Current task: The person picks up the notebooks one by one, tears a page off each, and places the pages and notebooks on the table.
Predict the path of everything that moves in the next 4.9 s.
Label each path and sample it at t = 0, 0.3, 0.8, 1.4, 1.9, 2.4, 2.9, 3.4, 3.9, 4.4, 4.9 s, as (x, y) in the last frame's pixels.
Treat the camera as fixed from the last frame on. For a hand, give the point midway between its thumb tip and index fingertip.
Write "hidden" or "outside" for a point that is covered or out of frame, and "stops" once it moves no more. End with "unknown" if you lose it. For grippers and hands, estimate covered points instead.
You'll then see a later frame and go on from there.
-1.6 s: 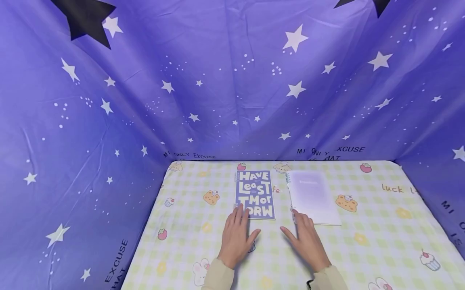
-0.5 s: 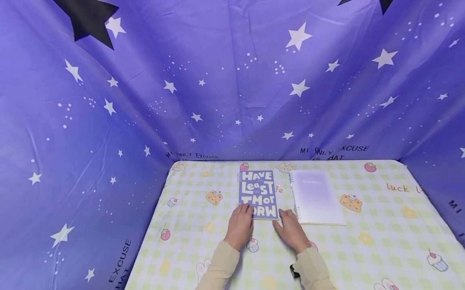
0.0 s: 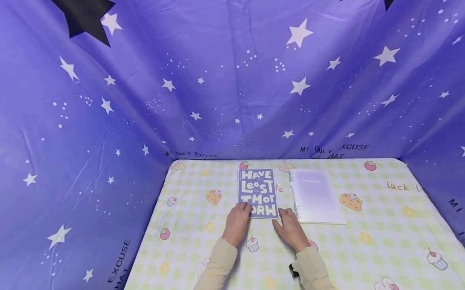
blue spiral notebook with white lettering: (257, 193) (258, 193) (258, 192) (258, 192) (258, 191) (256, 191) (255, 190) (253, 188) (250, 189) (246, 190) (244, 189)
left hand: (256, 212) (257, 212) (256, 212) (255, 212) (255, 210) (255, 210) (253, 209) (250, 209) (248, 207) (243, 203) (233, 204)
right hand: (282, 215) (283, 215) (283, 210) (283, 211) (282, 207) (281, 203) (277, 200) (268, 198) (256, 196) (243, 195) (229, 196)

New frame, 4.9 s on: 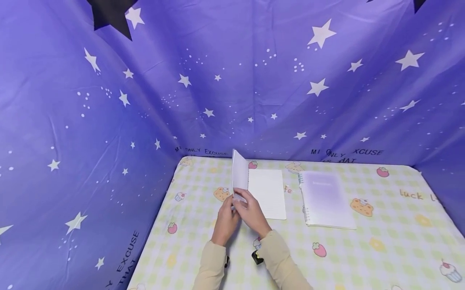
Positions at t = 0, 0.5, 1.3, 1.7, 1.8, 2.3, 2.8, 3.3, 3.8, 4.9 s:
white notebook page: (240, 175) (235, 181) (228, 189) stops
left hand: (243, 203) (237, 203) (219, 206) (221, 209) (221, 209) (222, 206) (234, 194) (242, 187) (247, 179) (249, 173)
right hand: (240, 195) (236, 201) (235, 216) (236, 219) (236, 220) (236, 219) (246, 211) (261, 211) stops

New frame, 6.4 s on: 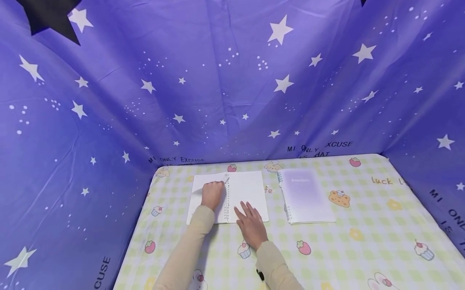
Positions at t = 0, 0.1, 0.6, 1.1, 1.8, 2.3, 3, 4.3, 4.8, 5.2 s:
white notebook page: (207, 201) (207, 201) (208, 203) (211, 203) (216, 215) (214, 225) (214, 237) (216, 233) (218, 229) (220, 232)
left hand: (224, 187) (225, 188) (227, 193) (234, 207) (241, 223) (238, 240) (235, 260) (223, 243) (217, 236) (215, 225)
right hand: (242, 216) (242, 216) (242, 216) (242, 216) (244, 218) (244, 216) (243, 215) (246, 217) (239, 218) (230, 229)

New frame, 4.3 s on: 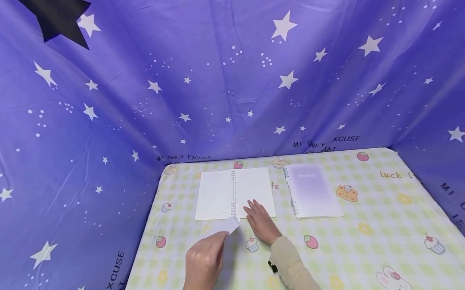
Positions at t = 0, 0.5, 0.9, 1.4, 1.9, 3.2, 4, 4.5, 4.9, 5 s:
white notebook page: (224, 228) (226, 224) (228, 227) (223, 226) (226, 228) (234, 253) stops
left hand: (231, 238) (224, 231) (223, 221) (206, 215) (210, 226) (220, 240) (220, 240) (214, 223) (207, 213) (207, 212)
right hand: (252, 213) (246, 214) (237, 225) (243, 223) (246, 228) (257, 258) (260, 261) (257, 240) (251, 226) (249, 223)

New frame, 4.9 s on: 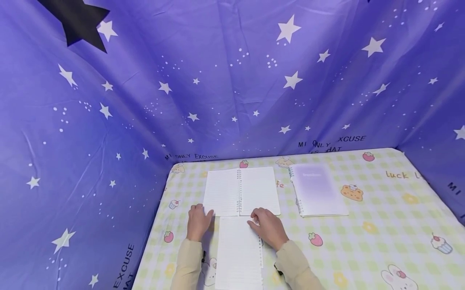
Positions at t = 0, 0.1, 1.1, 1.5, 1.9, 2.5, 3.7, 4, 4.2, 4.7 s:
left hand: (213, 210) (213, 210) (213, 207) (212, 207) (212, 207) (209, 204) (212, 195) (213, 192) (216, 191) (221, 189)
right hand: (256, 223) (254, 220) (245, 212) (245, 213) (245, 213) (245, 213) (245, 212) (238, 208) (232, 206) (229, 201)

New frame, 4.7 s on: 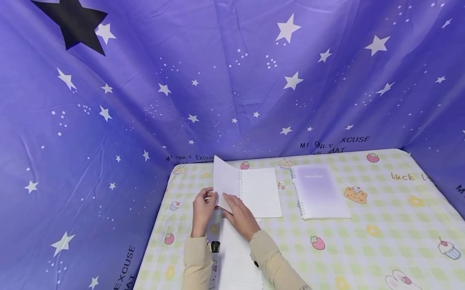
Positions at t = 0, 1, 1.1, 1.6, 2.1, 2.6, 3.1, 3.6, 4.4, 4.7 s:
blue spiral notebook with white lettering: (243, 190) (245, 188) (246, 188) (248, 186) (251, 185) (252, 185) (255, 186) (256, 186) (260, 190) (259, 191)
left hand: (221, 191) (232, 190) (233, 191) (241, 198) (249, 201) (254, 204) (258, 205) (261, 206) (263, 209) (263, 209)
right hand: (229, 203) (233, 197) (234, 197) (241, 194) (251, 191) (262, 190) (270, 192) (276, 193) (284, 201) (285, 204)

